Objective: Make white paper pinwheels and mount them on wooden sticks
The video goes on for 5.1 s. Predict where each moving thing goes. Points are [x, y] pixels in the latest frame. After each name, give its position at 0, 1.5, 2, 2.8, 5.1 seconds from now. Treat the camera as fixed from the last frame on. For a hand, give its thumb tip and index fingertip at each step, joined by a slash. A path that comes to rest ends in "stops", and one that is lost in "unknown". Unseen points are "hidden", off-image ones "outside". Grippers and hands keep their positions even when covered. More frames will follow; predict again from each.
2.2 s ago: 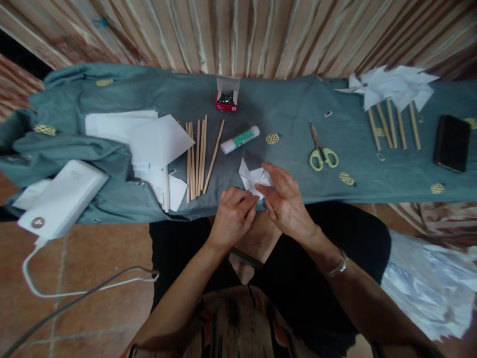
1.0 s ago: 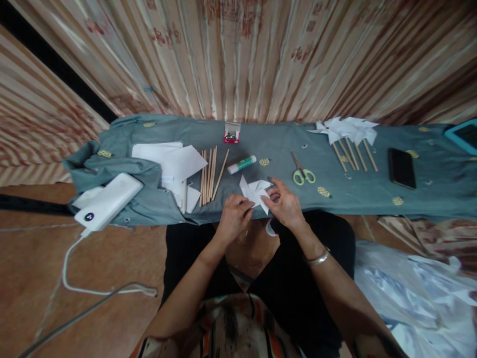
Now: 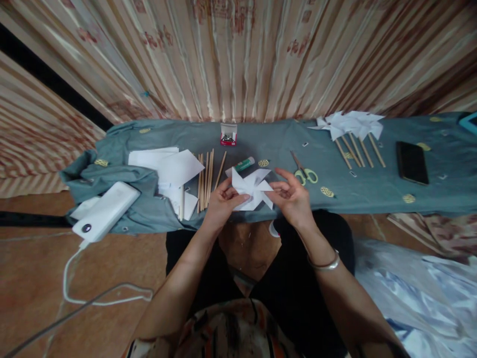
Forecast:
white paper pinwheel: [253, 190] [251, 191] [246, 192] [212, 213] [208, 212]
left hand: [252, 197]/[241, 177] [255, 195]/[240, 177] [250, 194]/[237, 178] [210, 210]/[205, 195] [206, 212]/[196, 196]
right hand: [263, 192]/[273, 171] [254, 195]/[259, 176] [251, 196]/[255, 177] [232, 139]/[229, 143] unknown

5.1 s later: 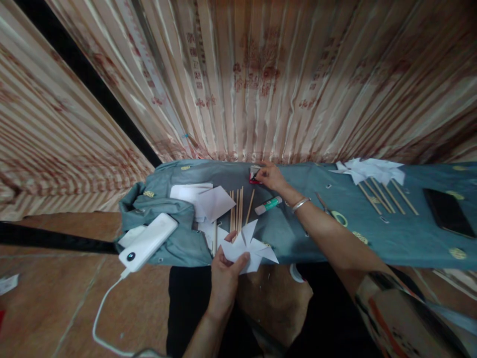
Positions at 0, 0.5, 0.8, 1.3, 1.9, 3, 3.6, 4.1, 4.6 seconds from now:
white paper pinwheel: [248, 251] [267, 227] [291, 234] [301, 241] [301, 244] [296, 246] [299, 249] [300, 249] [303, 252]
small metal thumbtack: hidden [302, 220] [301, 249] [308, 249] [308, 252] stops
left hand: [250, 251]/[234, 231] [271, 231]/[252, 214] [300, 241]/[277, 217] [310, 247]/[287, 221] [311, 252]/[288, 222] [305, 257]/[286, 225] stops

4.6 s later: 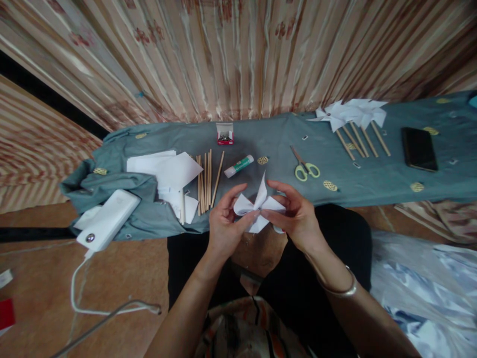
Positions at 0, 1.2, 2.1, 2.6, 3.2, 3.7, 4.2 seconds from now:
white paper pinwheel: [259, 208] [259, 208] [254, 207] [252, 210] [249, 209] [271, 192] [311, 184]
small metal thumbtack: [261, 210] [260, 210] [256, 210] [254, 213] [250, 212] [274, 194] hidden
left hand: [262, 212]/[246, 187] [261, 212]/[244, 187] [258, 211]/[240, 187] [256, 213]/[240, 189] [254, 213]/[237, 189] [219, 183]/[219, 172] [214, 185]/[217, 175]
right hand: [261, 213]/[268, 185] [261, 210]/[266, 188] [255, 212]/[261, 192] [253, 214]/[257, 197] [250, 213]/[254, 197] [274, 193]/[276, 179] [310, 189]/[299, 182]

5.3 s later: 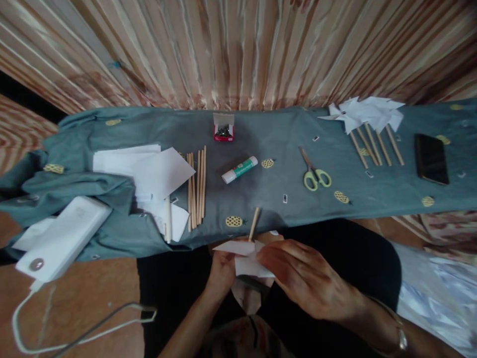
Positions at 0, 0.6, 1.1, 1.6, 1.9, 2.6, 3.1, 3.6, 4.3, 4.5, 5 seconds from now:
white paper pinwheel: [250, 257] [257, 244] [261, 241] [267, 235] [267, 228] [263, 218] [271, 223] [269, 237] [264, 245] [266, 246] [259, 245]
wooden stick: [251, 235] [250, 235] [257, 237] [258, 240] [258, 240] [254, 245] [227, 241] [264, 205] [255, 213] [261, 220] [239, 225]
small metal thumbtack: hidden hidden hidden hidden hidden [266, 218] [274, 224] [271, 239] [266, 244] hidden hidden
left hand: [251, 254]/[249, 256] [246, 252]/[250, 252] [249, 256]/[253, 261] [252, 253]/[257, 257] [253, 252]/[257, 254] [254, 249]/[256, 254] [231, 258]/[231, 255] [271, 240]/[262, 218] [262, 236]/[259, 233] [263, 239]/[262, 242] [227, 238]/[242, 241]
right hand: [277, 275]/[259, 262] [268, 249]/[261, 235] [270, 242]/[263, 232] [275, 241]/[270, 220] [273, 231]/[270, 212] [274, 223]/[271, 207] [276, 223]/[276, 209] [273, 240]/[269, 223] [268, 245]/[265, 232] [267, 245]/[264, 236] [275, 248]/[269, 243]

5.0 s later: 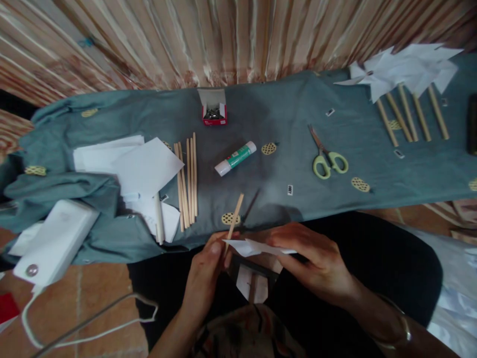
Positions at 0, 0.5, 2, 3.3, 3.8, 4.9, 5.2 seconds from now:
white paper pinwheel: [256, 249] [251, 241] [287, 220] [345, 276] [339, 265] [336, 257] [317, 262]
wooden stick: [233, 226] [252, 228] [237, 224] [279, 290] [276, 280] [276, 272] [276, 272]
left hand: [219, 241]/[239, 242] [244, 244]/[248, 264] [239, 248]/[246, 240] [246, 321]/[268, 308] [233, 314]/[254, 296] [235, 310]/[255, 287] [232, 313]/[253, 290]
right hand: [275, 252]/[267, 247] [272, 246]/[258, 236] [297, 224]/[292, 209] [327, 304]/[320, 264] [319, 288]/[313, 253] [318, 279]/[310, 245] [304, 269]/[316, 249]

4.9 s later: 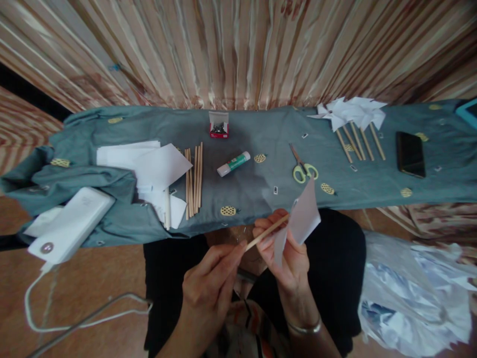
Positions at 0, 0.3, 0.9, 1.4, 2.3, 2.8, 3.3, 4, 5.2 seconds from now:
white paper pinwheel: [300, 219] [289, 223] [253, 210] [242, 208] [265, 200] [243, 231] [246, 236] [248, 238] [259, 230]
wooden stick: [263, 236] [263, 235] [234, 235] [231, 236] [234, 233] [230, 209] [235, 206] [245, 221] [249, 226]
small metal thumbtack: hidden hidden [255, 212] [244, 209] hidden hidden hidden hidden hidden
left hand: [233, 264]/[248, 244] [230, 266]/[247, 246] [228, 246]/[237, 235] [229, 244]/[234, 233] [237, 247]/[236, 234] [223, 229]/[228, 224] [226, 217]/[232, 219] [238, 230]/[243, 229] [244, 234]/[249, 236]
right hand: [288, 229]/[286, 218] [280, 227]/[289, 218] [257, 214]/[261, 209] [244, 209]/[248, 206] [264, 202]/[266, 194] [257, 234]/[252, 231] [263, 235]/[251, 233] [263, 239]/[250, 228] [272, 230]/[269, 213]

